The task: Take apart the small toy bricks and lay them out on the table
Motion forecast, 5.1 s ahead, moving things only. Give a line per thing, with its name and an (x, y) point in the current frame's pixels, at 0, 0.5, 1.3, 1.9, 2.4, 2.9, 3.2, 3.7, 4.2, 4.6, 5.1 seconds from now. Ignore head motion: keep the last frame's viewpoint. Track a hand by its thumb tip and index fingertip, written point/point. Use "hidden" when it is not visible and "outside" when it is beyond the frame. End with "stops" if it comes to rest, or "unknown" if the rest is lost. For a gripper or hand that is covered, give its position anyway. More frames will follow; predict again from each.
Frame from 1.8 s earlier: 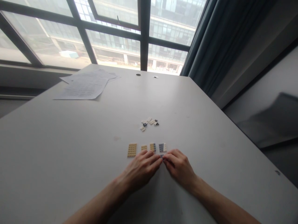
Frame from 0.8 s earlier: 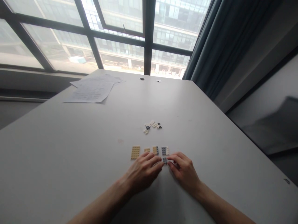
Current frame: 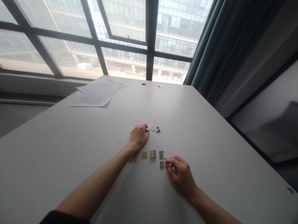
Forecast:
dark square brick: (147, 131) (160, 149) (162, 156) (164, 154) (169, 165) stops
small dark grey brick: (159, 131) (159, 131) (159, 131) (159, 131) (159, 131) (159, 131) (159, 131) (159, 131) (161, 133) (157, 139) (157, 139)
tiny dark grey piece: (157, 128) (157, 128) (157, 128) (157, 128) (157, 128) (157, 128) (157, 128) (157, 128) (156, 135) (155, 141) (154, 140)
left hand: (148, 132)/(149, 129) (160, 150)/(158, 150) (162, 156)/(160, 156) (161, 156)/(163, 156) (147, 145)/(148, 144) (145, 144)/(147, 144) (144, 143)/(145, 143) (139, 141)/(140, 140) (140, 143)/(142, 142) (141, 143)/(143, 142) (142, 143)/(144, 143)
right hand: (168, 165)/(165, 165) (165, 160)/(164, 152) (163, 161)/(163, 156) (166, 157)/(165, 153) (170, 169)/(170, 167) (170, 168)/(167, 166) (170, 167)/(167, 164) (161, 136)/(160, 129) (163, 135)/(160, 133) (158, 144)/(154, 140) (156, 143)/(154, 139)

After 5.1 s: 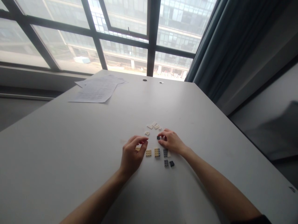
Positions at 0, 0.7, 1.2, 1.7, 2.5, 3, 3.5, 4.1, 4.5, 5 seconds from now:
small dark grey brick: (161, 137) (162, 136) (156, 147) (159, 151) (180, 151) (180, 151) (181, 152) (183, 152) (184, 151) (181, 150)
tiny dark grey piece: (158, 138) (158, 138) (158, 138) (158, 138) (158, 138) (159, 138) (167, 138) (174, 146) (175, 148) (175, 149)
left hand: (146, 142)/(148, 141) (147, 143)/(149, 142) (155, 150)/(158, 145) (155, 150)/(160, 145) (154, 144)/(154, 138) (157, 139)/(161, 141) (166, 139)/(168, 138) (170, 147)/(175, 149) (173, 143)/(173, 140) (144, 155)/(145, 153)
right hand: (160, 141)/(157, 137) (162, 138)/(158, 135) (158, 143)/(157, 141) (161, 148)/(160, 145) (180, 153)/(176, 150) (179, 154)/(176, 151) (179, 154)/(175, 151) (181, 153)/(177, 149) (180, 152)/(178, 147) (176, 150)/(175, 149)

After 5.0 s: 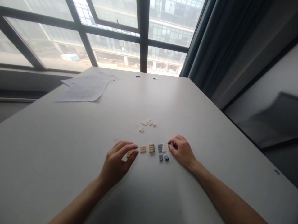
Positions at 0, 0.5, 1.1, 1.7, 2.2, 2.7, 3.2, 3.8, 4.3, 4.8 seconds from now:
small dark grey brick: (174, 144) (174, 146) (178, 153) (163, 167) (165, 166) stops
tiny dark grey piece: (169, 144) (171, 145) (175, 154) (162, 169) (163, 167) stops
left hand: (136, 152)/(138, 149) (135, 155)/(137, 152) (136, 157)/(139, 156) (156, 188)/(162, 174) (157, 188)/(163, 173) (161, 189)/(166, 169) (161, 187)/(164, 170) (160, 187)/(164, 170) (160, 187)/(164, 169) (159, 184)/(164, 173)
right hand: (170, 145)/(169, 144) (174, 147)/(172, 146) (179, 156)/(175, 155) (166, 170)/(162, 166) (169, 169)/(166, 167) (170, 166)/(167, 167) stops

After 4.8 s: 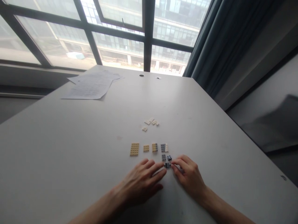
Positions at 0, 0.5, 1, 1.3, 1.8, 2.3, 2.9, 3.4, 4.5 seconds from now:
white curved plate: (145, 129) (145, 129) (146, 130) (162, 140) (164, 145) (177, 133) (175, 137) (175, 139) hidden
left hand: (162, 184)/(167, 172) (142, 133)/(146, 128) (148, 131)/(149, 131) (160, 143)/(160, 142) (166, 148)/(164, 147) (129, 131)/(128, 131) (121, 129)/(120, 129) (121, 130)/(120, 129) (123, 130)/(123, 131)
right hand: (174, 166)/(171, 166) (174, 165)/(171, 166) (175, 164)/(172, 165) (172, 153)/(172, 143) (166, 146)/(165, 146) (178, 134)/(176, 134) (176, 138)/(174, 136) (178, 137)/(175, 137) (154, 123)/(153, 120)

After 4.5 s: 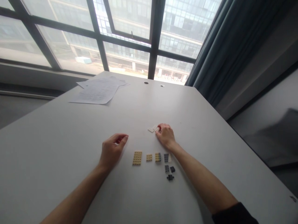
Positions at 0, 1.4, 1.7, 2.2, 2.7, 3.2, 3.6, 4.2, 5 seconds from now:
white studded strip: (157, 129) (178, 153) (174, 157) stops
smooth white tile: (151, 130) (151, 130) (151, 130) (151, 130) (151, 130) (152, 127) (155, 126) (159, 128) (183, 160)
smooth white tile: (155, 128) (155, 128) (155, 128) (155, 128) (155, 128) (155, 128) (157, 126) (161, 128) (186, 161)
left hand: (128, 137)/(127, 137) (171, 172)/(170, 161) (170, 172)/(170, 162) (170, 172)/(170, 162) (155, 133)/(151, 127) (153, 127)/(156, 123) (154, 129)/(158, 124) (161, 132)/(162, 129) (182, 163)/(184, 156)
right hand: (157, 130)/(157, 128) (180, 157)/(179, 155) (176, 159)/(174, 159) (176, 161)/(173, 159) (179, 154)/(176, 154) (179, 154)/(177, 154) (179, 153)/(177, 153) (183, 150)/(181, 150) (187, 167)/(187, 159)

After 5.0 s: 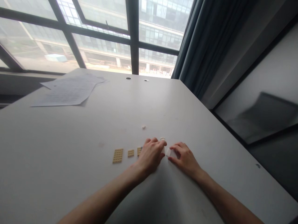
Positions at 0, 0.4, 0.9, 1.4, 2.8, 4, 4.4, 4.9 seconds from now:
small white brick: (143, 127) (143, 127) (143, 127) (143, 127) (150, 126) (169, 144) stops
left hand: (164, 154)/(167, 147) (164, 154)/(166, 147) (115, 141)/(113, 138) (110, 145)/(110, 144) (113, 146)/(113, 146) (110, 145)/(110, 144) (81, 138)/(93, 137) (112, 154)/(112, 142)
right hand: (170, 157)/(170, 150) (170, 153)/(167, 147) (166, 155)/(165, 147) (165, 154)/(163, 146) (152, 128)/(148, 127) (175, 140)/(173, 138) (185, 134)/(185, 132) (178, 138)/(178, 135)

